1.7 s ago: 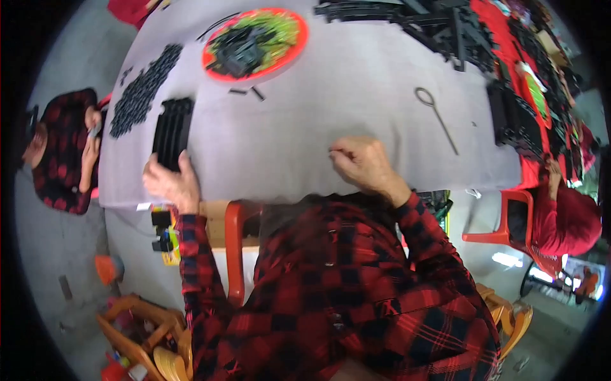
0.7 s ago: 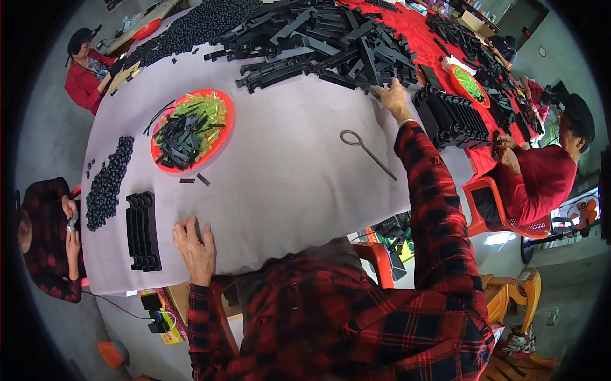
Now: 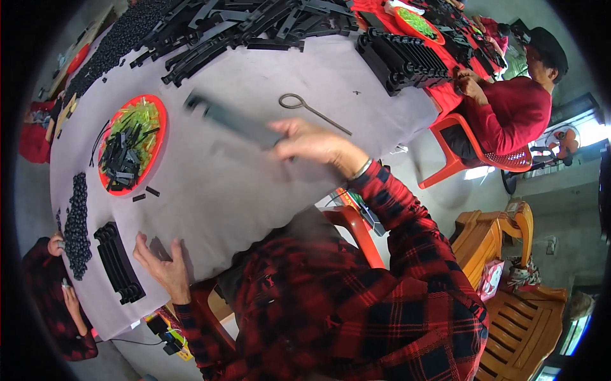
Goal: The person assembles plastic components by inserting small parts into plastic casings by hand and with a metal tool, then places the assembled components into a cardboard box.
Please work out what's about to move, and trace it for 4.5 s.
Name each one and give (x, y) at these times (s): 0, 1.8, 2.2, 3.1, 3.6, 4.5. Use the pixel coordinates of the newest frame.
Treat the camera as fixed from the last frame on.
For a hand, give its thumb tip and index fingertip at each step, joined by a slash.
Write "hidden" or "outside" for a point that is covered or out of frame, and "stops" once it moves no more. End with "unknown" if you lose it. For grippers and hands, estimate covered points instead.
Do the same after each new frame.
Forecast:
long black plastic casing: (237, 122) (228, 204) (208, 196) (223, 209) (227, 206) (232, 204)
left hand: (171, 241)/(139, 231) (223, 218)/(210, 208) (220, 219)/(203, 209) (228, 215)/(192, 196) (231, 217)/(216, 203) (231, 220)/(217, 208)
right hand: (268, 153)/(260, 149) (263, 192)/(249, 178) (249, 168)/(240, 155) (251, 192)/(238, 179) (163, 158)/(167, 151) (182, 114)/(186, 117)

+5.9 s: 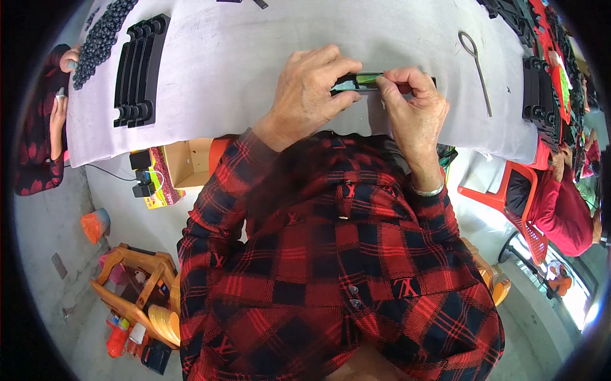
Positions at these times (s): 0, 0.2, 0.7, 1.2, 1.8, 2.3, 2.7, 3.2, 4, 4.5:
small flat black strip: (229, 1) (229, 1) (229, 1) (229, 1) (229, 1) (229, 1) (234, 9) (234, 17) (384, 81) (387, 78)
left hand: (356, 97)/(356, 69) (356, 98)/(357, 72) (351, 96)/(354, 69) (353, 97)/(356, 70) (349, 95)/(352, 70) (245, 30)/(244, 13) (223, 15)/(234, 0) (227, 21)/(232, 12) (361, 86)/(379, 80) (374, 90)/(384, 64)
right hand: (382, 80)/(386, 78) (384, 78)/(388, 79) (397, 78)/(403, 69) (364, 100)/(366, 85) (379, 90)/(380, 77) (433, 78)/(431, 76) (441, 82)/(438, 79) (438, 79)/(437, 73) (393, 77)/(382, 82) (407, 72)/(402, 73)

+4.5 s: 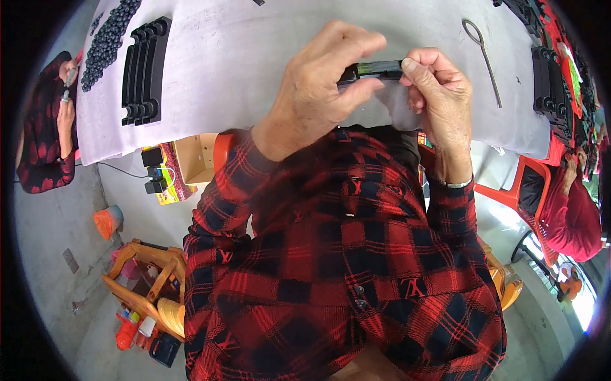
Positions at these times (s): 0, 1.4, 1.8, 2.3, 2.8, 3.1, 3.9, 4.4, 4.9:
small flat black strip: (386, 67) (376, 69) (376, 69) (376, 67) (376, 65) (373, 66) (379, 63) hidden hidden
left hand: (373, 80)/(380, 52) (359, 88)/(362, 53) (355, 90)/(364, 77) (348, 90)/(361, 77) (346, 92)/(361, 76) (345, 95)/(362, 76) (355, 85)/(371, 71) (355, 83)/(377, 69) (357, 83)/(375, 68)
right hand: (406, 61)/(402, 62) (393, 64)/(398, 71) (393, 65)/(397, 72) (386, 69)/(394, 64) (374, 86)/(392, 65) (379, 90)/(385, 70) (404, 85)/(404, 67) (481, 52)/(485, 41) (490, 54)/(486, 47)

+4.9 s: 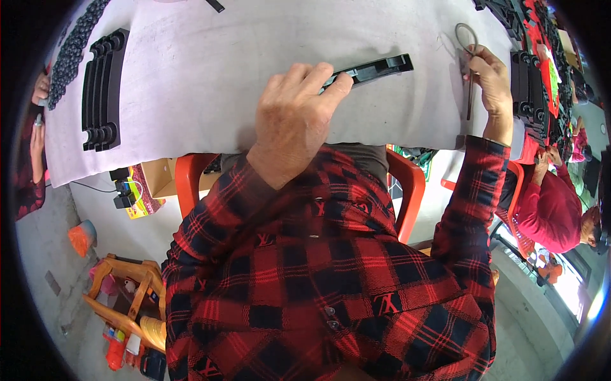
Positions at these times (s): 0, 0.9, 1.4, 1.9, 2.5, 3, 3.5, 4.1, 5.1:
metal rod tool with loop handle: (471, 69) (428, 60) (427, 61) (427, 61) (422, 60) (423, 63) (435, 67) stops
right hand: (468, 59)/(464, 52) (472, 34)/(451, 46) (473, 43)/(449, 35) (461, 41)/(445, 37) (454, 31)/(443, 36) (458, 35)/(443, 39) (479, 41)/(467, 47) (489, 44)/(468, 50) (486, 43)/(463, 47)

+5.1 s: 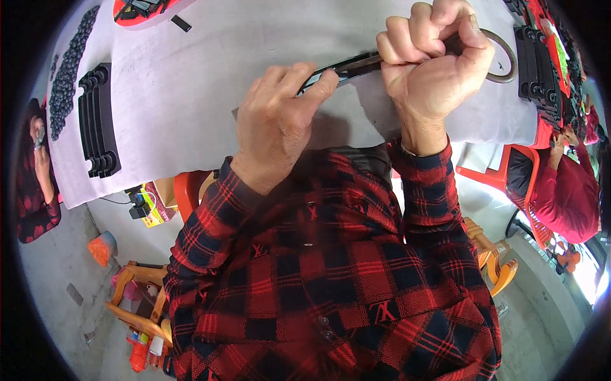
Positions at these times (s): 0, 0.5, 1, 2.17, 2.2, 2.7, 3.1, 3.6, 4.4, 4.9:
metal rod tool with loop handle: (418, 53) (411, 55) (415, 55) (409, 57) (409, 58) (405, 51) (403, 49) (409, 51) (424, 51) (406, 50)
left hand: (306, 95)/(330, 78) (308, 94)/(332, 78) (310, 93)/(333, 75) (316, 88)/(335, 69) stops
right hand: (477, 19)/(450, 26) (462, 17)/(431, 24) (476, 15)/(431, 25) outside/(424, 16) outside/(425, 16) outside/(419, 11) outside/(424, 12) outside/(423, 14) outside/(431, 15) outside/(413, 13)

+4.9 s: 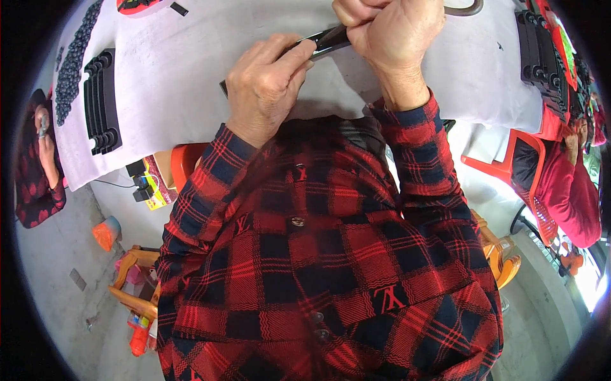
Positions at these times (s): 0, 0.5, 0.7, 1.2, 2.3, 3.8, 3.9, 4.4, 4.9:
long black plastic casing: (313, 47) (313, 47) (313, 47) (309, 56) (307, 53) (322, 46) (324, 46) (334, 43) (333, 44)
metal rod tool with loop handle: (384, 17) (384, 18) (382, 17) (360, 24) (379, 19) (372, 22) (373, 23) (485, 39) (396, 8)
left hand: (306, 63)/(313, 46) (304, 64)/(310, 44) (305, 64)/(310, 44) (306, 65)/(307, 49) (271, 57)/(279, 37) (290, 54)/(304, 48) (292, 55)/(306, 48) (285, 57)/(317, 45) (284, 61)/(323, 47)
right hand: outside outside outside outside (354, 22)/(386, 31) (349, 21)/(365, 31) (350, 20)/(365, 32) outside/(479, 11) outside

